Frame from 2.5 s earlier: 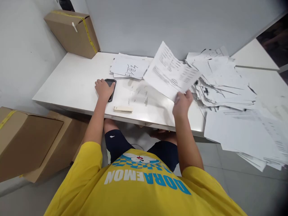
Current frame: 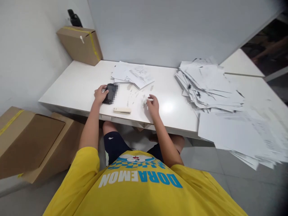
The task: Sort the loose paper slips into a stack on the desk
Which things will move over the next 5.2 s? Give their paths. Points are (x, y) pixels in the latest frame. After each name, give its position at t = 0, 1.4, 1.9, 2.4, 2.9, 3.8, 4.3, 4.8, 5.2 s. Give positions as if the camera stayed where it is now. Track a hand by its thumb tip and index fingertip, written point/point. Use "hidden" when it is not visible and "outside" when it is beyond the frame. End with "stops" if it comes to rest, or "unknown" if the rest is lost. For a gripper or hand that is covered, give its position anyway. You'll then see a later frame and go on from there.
blank white paper slips: (223, 130) (188, 123) (159, 123) (164, 123) (171, 125) (164, 131) stops
left hand: (107, 91)/(106, 86) (138, 124)/(137, 123) (146, 123)/(143, 123) (123, 99)/(124, 98) (110, 87)/(108, 89) (103, 87)/(106, 89) (106, 95)/(106, 86) (106, 90)/(106, 85) (104, 91)/(104, 86)
right hand: (147, 99)/(148, 94) (182, 135)/(174, 138) (180, 131)/(172, 129) (178, 126)/(180, 123) (183, 130)/(187, 129) (177, 133)/(183, 127) (177, 131)/(183, 126) stops

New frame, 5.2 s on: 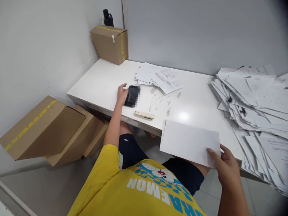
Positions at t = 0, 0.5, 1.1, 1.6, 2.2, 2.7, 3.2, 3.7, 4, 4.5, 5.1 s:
blank white paper slips: (190, 142) (185, 144) (191, 137) (192, 134) (192, 134) (191, 137) (184, 139) (178, 136) (178, 136) (178, 136) (174, 135)
left hand: (127, 90)/(127, 85) (127, 91)/(130, 86) (128, 91)/(133, 91) (127, 91)/(131, 83) (128, 90)/(131, 86) (123, 88)/(127, 87) (160, 140)/(159, 130) (154, 136)/(151, 124) (153, 134)/(146, 122) (147, 132)/(146, 122) (145, 119)/(155, 115)
right hand: (207, 147)/(213, 142) (201, 151)/(202, 148) (205, 146)/(207, 144) (206, 144)/(206, 142) (206, 144)/(205, 140) (205, 145)/(207, 143) (198, 145)/(199, 142) (192, 140)/(192, 140) (191, 141)/(192, 141) (191, 141)/(191, 141) (189, 140)/(189, 140)

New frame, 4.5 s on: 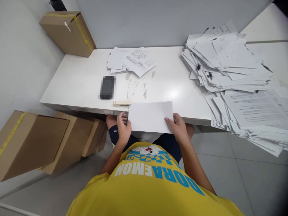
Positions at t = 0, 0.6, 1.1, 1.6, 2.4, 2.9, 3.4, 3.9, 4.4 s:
blank white paper slips: (151, 117) (149, 117) (155, 114) (144, 65) (139, 49) stops
paper slip with printed text: (253, 110) (253, 110) (253, 110) (253, 110) (253, 110) (253, 110) (253, 110) (275, 98) (261, 102)
cream stapler: (122, 103) (122, 104) (120, 106) (120, 103) (121, 97) (122, 97) (120, 97) (120, 97) (122, 98)
left hand: (128, 121)/(125, 112) (123, 110)/(132, 103) (121, 107)/(129, 105) (123, 104)/(121, 101) (125, 100)/(120, 95) (125, 100)/(123, 94) (127, 99)/(122, 96) (126, 100)/(122, 96) (132, 106)/(131, 100)
right hand: (166, 118)/(168, 117) (164, 118)/(166, 118) (172, 112)/(173, 113) (153, 68)/(153, 67) (149, 78)/(153, 72) (232, 108)/(259, 104) (235, 109)/(248, 106) (241, 109)/(234, 109) (232, 113)/(238, 109)

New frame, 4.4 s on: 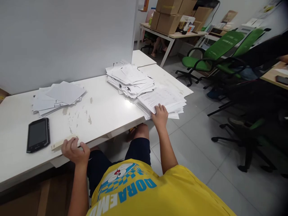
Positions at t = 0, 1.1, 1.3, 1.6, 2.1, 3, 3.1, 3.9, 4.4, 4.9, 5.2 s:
paper slip with printed text: (158, 100) (128, 114) (122, 118) (113, 121) (113, 122) (111, 125) (111, 126) (117, 130) (107, 116) (103, 124) (104, 136)
paper slip with printed text: hidden (161, 98) (161, 98) (159, 100) (160, 96) (112, 122) (112, 123) (116, 129) (106, 115) (102, 124) (102, 137)
left hand: (83, 143)/(78, 138) (121, 124)/(125, 123) (112, 130)/(117, 130) (103, 140)/(109, 132) (105, 141)/(110, 133) (107, 139)/(109, 132) (105, 140)/(110, 132) (111, 139)/(112, 138) (94, 129)/(94, 124) (90, 131)/(85, 124) (78, 151)/(70, 139)
right hand: (153, 110)/(154, 107) (137, 123)/(135, 117) (163, 98)/(169, 94) (161, 99)/(168, 93) (169, 97)/(172, 92) (123, 123)/(127, 114) (124, 122)/(128, 114) (132, 124)/(133, 118) (121, 108)/(120, 102) (117, 119)/(115, 118) (117, 131)/(115, 129)

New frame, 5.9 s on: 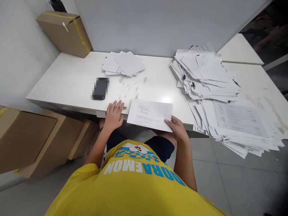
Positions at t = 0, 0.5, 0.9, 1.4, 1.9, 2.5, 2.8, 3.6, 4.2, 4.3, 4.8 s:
paper slip with printed text: (150, 115) (152, 122) (151, 123) (152, 125) (150, 126) (150, 123) (163, 93) hidden hidden hidden hidden
paper slip with printed text: (150, 115) (152, 122) (151, 123) (152, 125) (150, 126) (149, 123) (163, 93) (124, 60) stops
paper slips with faint handwriting: hidden hidden hidden hidden hidden (207, 65) (207, 65) (207, 65) (215, 67) (215, 67) (208, 64)
left hand: (122, 116)/(125, 103) (126, 115)/(131, 110) (125, 114)/(129, 108) (125, 115)/(129, 109) (124, 115)/(128, 108) (122, 112)/(126, 105) (120, 109)/(119, 100) (123, 107)/(120, 98) stops
right hand: (164, 119)/(162, 116) (168, 125)/(165, 121) (166, 125)/(162, 122) (167, 127)/(163, 123) (166, 127)/(162, 122) (168, 125)/(164, 119) (180, 97)/(180, 90) (184, 59)/(191, 55) (197, 75)/(205, 75) (199, 75)/(206, 75) (202, 80)/(207, 74)

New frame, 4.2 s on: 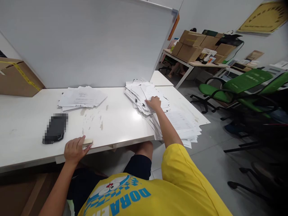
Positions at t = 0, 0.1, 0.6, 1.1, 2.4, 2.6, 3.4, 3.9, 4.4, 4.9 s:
paper slips with faint handwriting: (152, 95) (152, 95) (148, 94) (144, 93) (126, 142) (127, 144) (128, 142) (128, 142) (130, 142) (126, 150)
left hand: (90, 143)/(85, 137) (90, 143)/(85, 137) (89, 143)/(85, 137) (86, 145)/(85, 138) (119, 150)/(123, 147) (122, 154)/(124, 149) (121, 153)/(124, 145) (122, 155)/(124, 143) (115, 151)/(114, 139) (107, 157)/(108, 161)
right hand: (146, 100)/(151, 99) (147, 100)/(151, 99) (150, 103)/(151, 98) (149, 102)/(147, 100) (150, 148)/(148, 142) (147, 146)/(137, 141) (142, 148)/(141, 144) (144, 146)/(141, 143) (145, 146)/(143, 141) (142, 149)/(140, 144)

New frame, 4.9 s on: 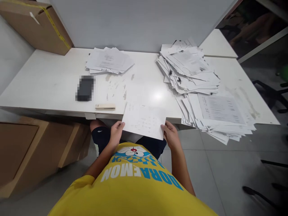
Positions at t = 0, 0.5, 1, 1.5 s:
paper slips with faint handwriting: (144, 121) (135, 122) (134, 122) (137, 122)
left hand: (125, 122)/(124, 126) (116, 126)/(115, 130) (115, 129)/(113, 134) (118, 129)/(115, 135)
right hand: (161, 125)/(159, 119) (152, 124)/(150, 117) (150, 124)/(149, 117) (153, 124)/(151, 118)

